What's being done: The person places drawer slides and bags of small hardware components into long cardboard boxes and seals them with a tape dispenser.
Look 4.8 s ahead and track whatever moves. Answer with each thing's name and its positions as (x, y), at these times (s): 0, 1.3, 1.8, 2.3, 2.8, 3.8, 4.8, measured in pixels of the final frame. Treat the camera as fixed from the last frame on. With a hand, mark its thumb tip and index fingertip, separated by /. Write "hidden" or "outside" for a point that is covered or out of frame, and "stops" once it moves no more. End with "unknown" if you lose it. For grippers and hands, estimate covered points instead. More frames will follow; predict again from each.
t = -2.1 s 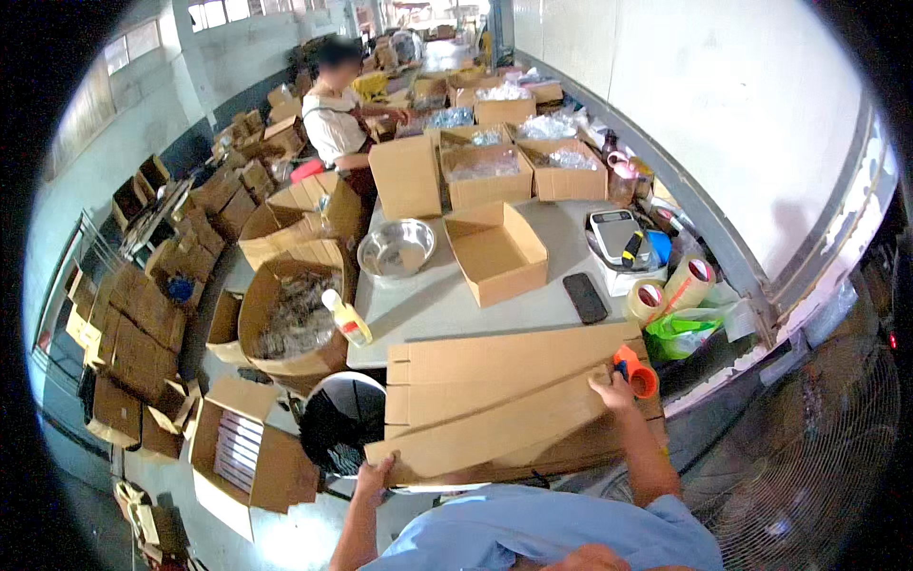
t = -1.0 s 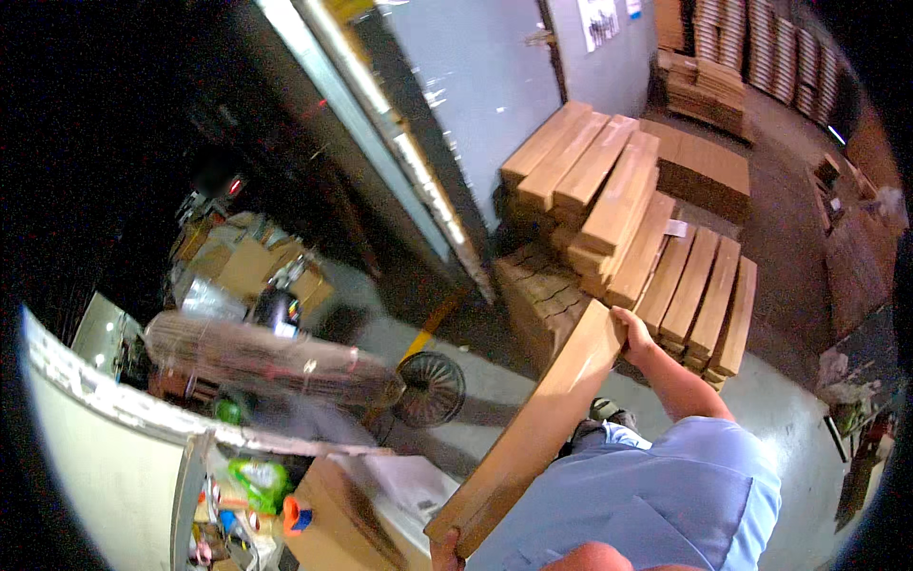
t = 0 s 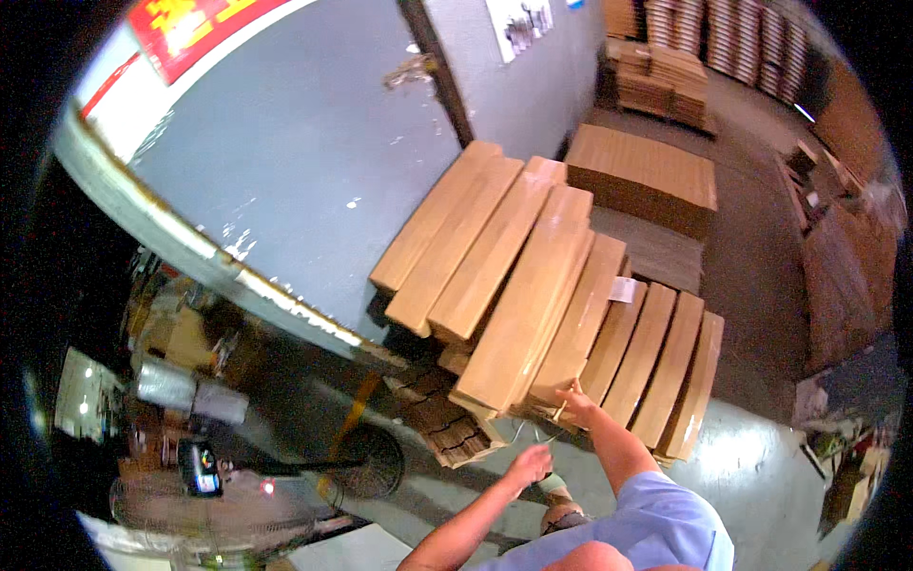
left hand: (548, 457)/(547, 446) outside outside unknown
right hand: (554, 389)/(569, 376) outside outside outside outside outside outside

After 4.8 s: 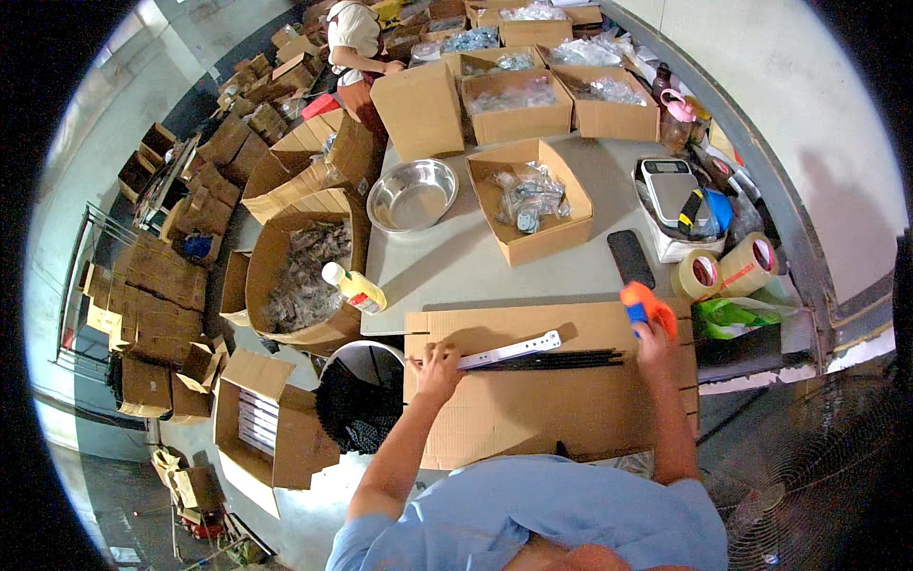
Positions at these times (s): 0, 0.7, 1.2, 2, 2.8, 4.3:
bunch of black rods: (542, 361) (539, 368) (519, 368) (534, 364) (526, 364) (514, 373)
white drawer slide: (499, 353) (512, 359) (516, 360) (526, 355) (517, 354) (513, 365)
orange and blue tape dispenser: (648, 310) (591, 268) stops
left hand: (463, 376)/(465, 351) (463, 375)/(462, 353) (469, 369)/(463, 347) (472, 368)/(460, 351) (474, 370)/(455, 345) (483, 378)/(465, 351)
right hand: (641, 337)/(637, 325) (559, 342)/(562, 305) (554, 340)/(567, 296) (589, 371)/(616, 344) (578, 370)/(603, 346) (435, 243)/(424, 211)

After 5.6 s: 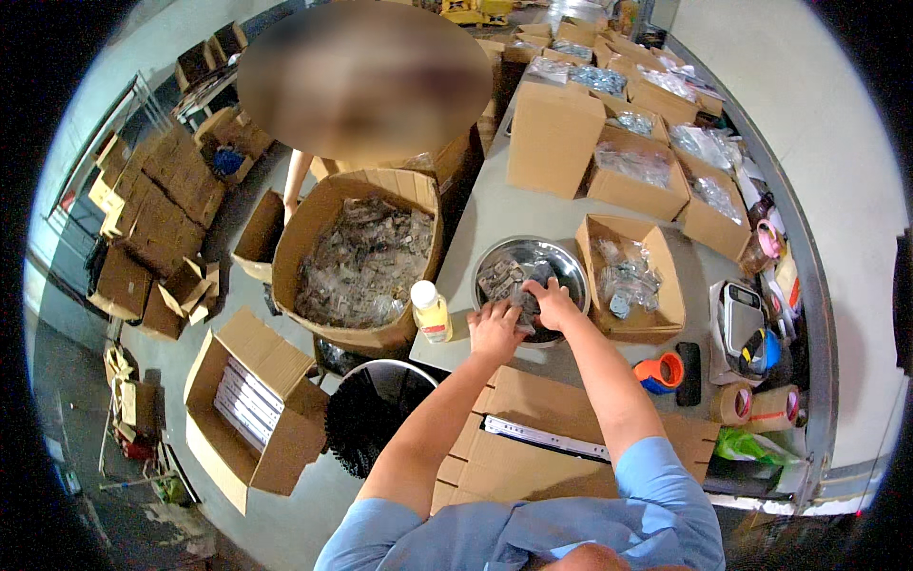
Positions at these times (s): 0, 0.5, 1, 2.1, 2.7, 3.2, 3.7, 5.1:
bag of black parts: (499, 285) (504, 279) (596, 369) (659, 476) (641, 469) (638, 487) (649, 474) (642, 470)
bag of black and grey parts: (535, 285) (549, 270) (655, 454) (673, 471) (671, 471) (670, 475) (671, 467) (664, 459)
left hand: (520, 334)/(518, 307) (514, 317)/(509, 299) (568, 351)/(570, 348) (638, 490)/(661, 465) (619, 493)/(638, 482) (631, 492)/(640, 485) (636, 489)/(648, 469) (627, 500)/(654, 478)
right hand: (543, 312)/(526, 286) (559, 285)/(553, 263) (630, 471)/(660, 452) (687, 472)/(691, 459) (643, 496)/(655, 479) (615, 508)/(642, 496) (673, 476)/(688, 465) (654, 471)/(674, 454)

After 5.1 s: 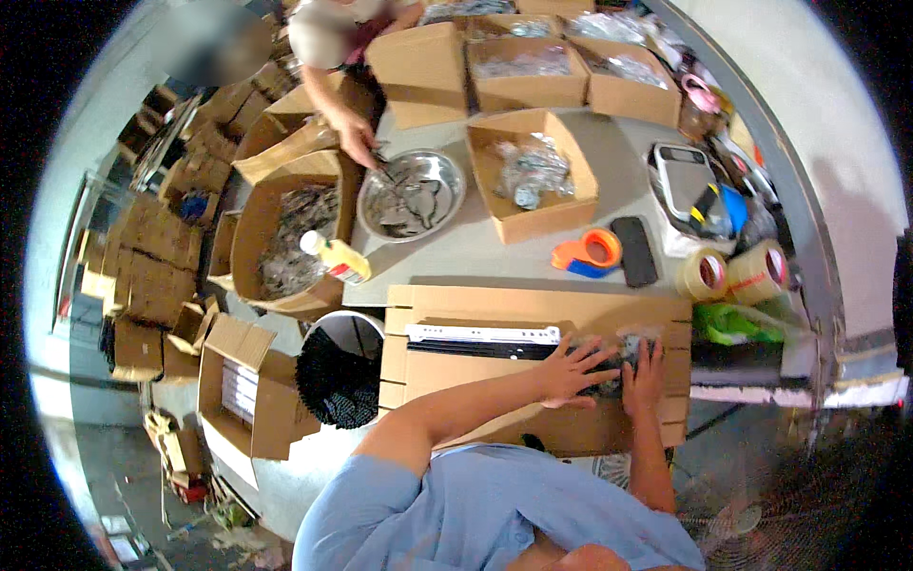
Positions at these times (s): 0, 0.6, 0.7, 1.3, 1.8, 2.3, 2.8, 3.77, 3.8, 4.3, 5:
bunch of black handles: (407, 200) (421, 194) (425, 193) (426, 203) (439, 216) (499, 299) (533, 399) (549, 427) (547, 430) (544, 419) (601, 364)
left hand: (591, 403)/(615, 372) (439, 210)/(406, 194) (450, 209)/(414, 186) (433, 217)/(428, 205) (446, 240)/(438, 229) (504, 326)/(499, 315) (478, 364)/(489, 365) (510, 383)/(523, 373) (506, 372)/(518, 365) (522, 434)/(526, 424) (457, 438)/(498, 405)
right hand: (626, 367)/(645, 344) (628, 377)/(647, 352) (631, 377)/(649, 354) (629, 375)/(648, 353) (626, 381)/(646, 351) (525, 317)/(497, 309) (569, 361)/(555, 357) (603, 387)/(582, 399) (606, 389)/(585, 401) (561, 369)/(534, 376) (599, 374)/(596, 355)

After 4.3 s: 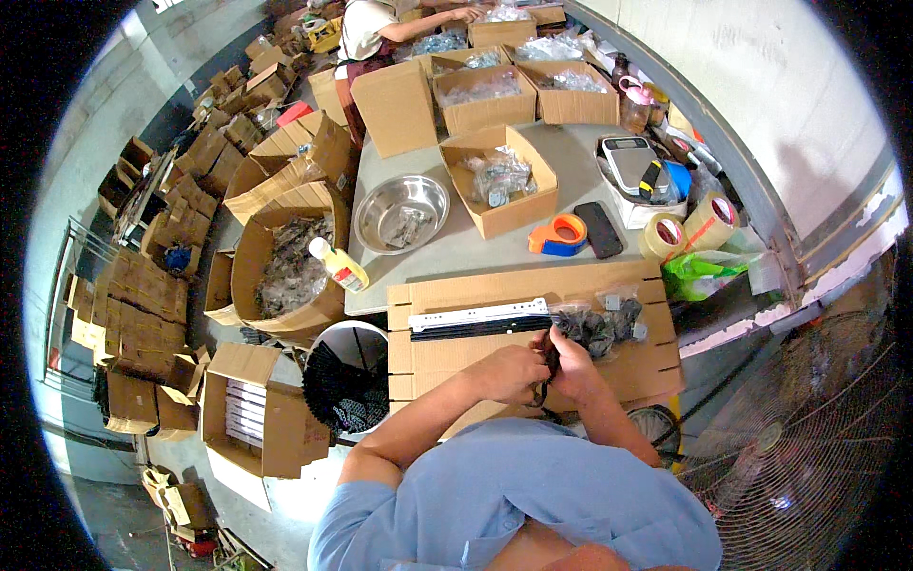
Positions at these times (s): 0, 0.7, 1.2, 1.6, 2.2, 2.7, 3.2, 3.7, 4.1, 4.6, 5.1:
flat slotted cardboard box blank: (531, 343) (530, 345) (516, 328) (499, 336) (533, 334) (533, 334) (533, 334) (533, 334) (530, 337) (519, 337) (512, 325)
bunch of black handles: (548, 364) (590, 321) stops
clear bag of metal hinges: (408, 226) (408, 226) (408, 226) (415, 235) (430, 302) (443, 333) (434, 328) (439, 342) (522, 360) stops
pile of clear hardware bags: (501, 176) (501, 176) (501, 176) (501, 176) (501, 176) (501, 176) (501, 176) (501, 176) (501, 176) (507, 178) (509, 207)
left hand: (530, 391)/(533, 381) (469, 424)/(502, 384) (476, 377)/(470, 350) (472, 380)/(462, 357) (417, 324)/(414, 309) (419, 324)/(434, 337) (405, 319)/(422, 335) (423, 328)/(437, 343) (473, 396)/(479, 370) (473, 390)/(476, 362) (469, 381)/(471, 336)
right hand: (553, 325)/(532, 337) (590, 337)/(583, 319) (486, 266)/(485, 262) (440, 225)/(424, 214) (472, 301)/(476, 292) (470, 349)/(475, 309) (468, 342)/(470, 307) (470, 320)/(468, 318) (545, 357)/(563, 351) (522, 200)/(517, 218) (573, 244)/(561, 237)

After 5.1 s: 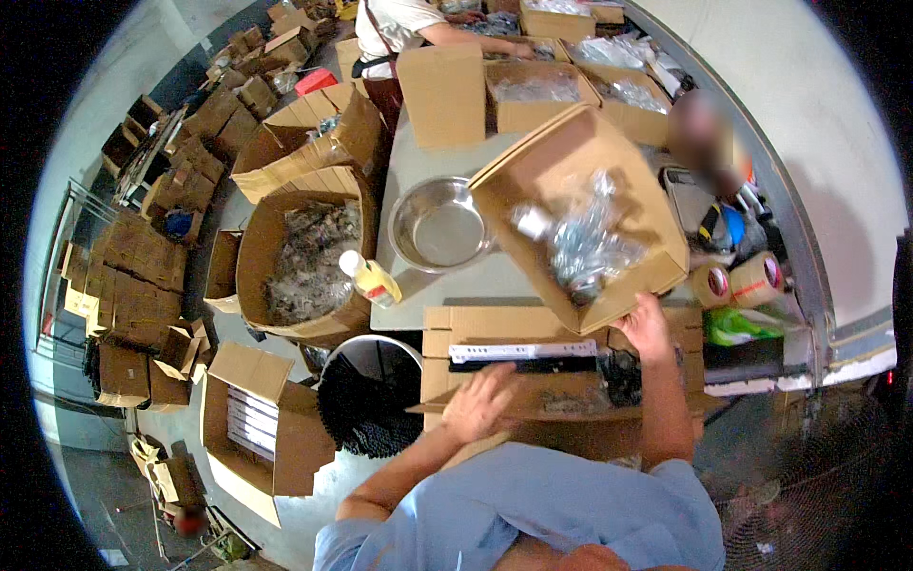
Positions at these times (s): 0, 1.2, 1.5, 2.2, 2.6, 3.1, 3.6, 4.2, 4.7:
flat slotted cardboard box blank: (564, 371) (553, 369) (551, 369) (542, 363) (556, 366) (562, 375) (570, 373) (568, 364) (576, 368)
small open cardboard tray: (578, 221) (548, 193) (533, 193) stops
pile of clear hardware bags: (578, 243) (540, 383) (534, 380) (530, 378) (526, 383) (528, 381) (527, 384) (526, 379) (559, 376)
left hand: (511, 424)/(520, 380) (521, 427)/(512, 391) (518, 430)/(514, 390) (510, 415)/(519, 394) (517, 428)/(516, 384) (512, 437)/(515, 402) (523, 419)/(519, 366) (538, 421)/(534, 384) (538, 400)/(529, 359)
right hand: (637, 294)/(623, 280) (567, 219)/(559, 226) (559, 239)/(558, 258) (545, 199)/(543, 195) (543, 379)/(547, 358) (615, 411)/(604, 400) (569, 385)/(555, 371) (589, 317)/(601, 297) (612, 401)/(621, 360)

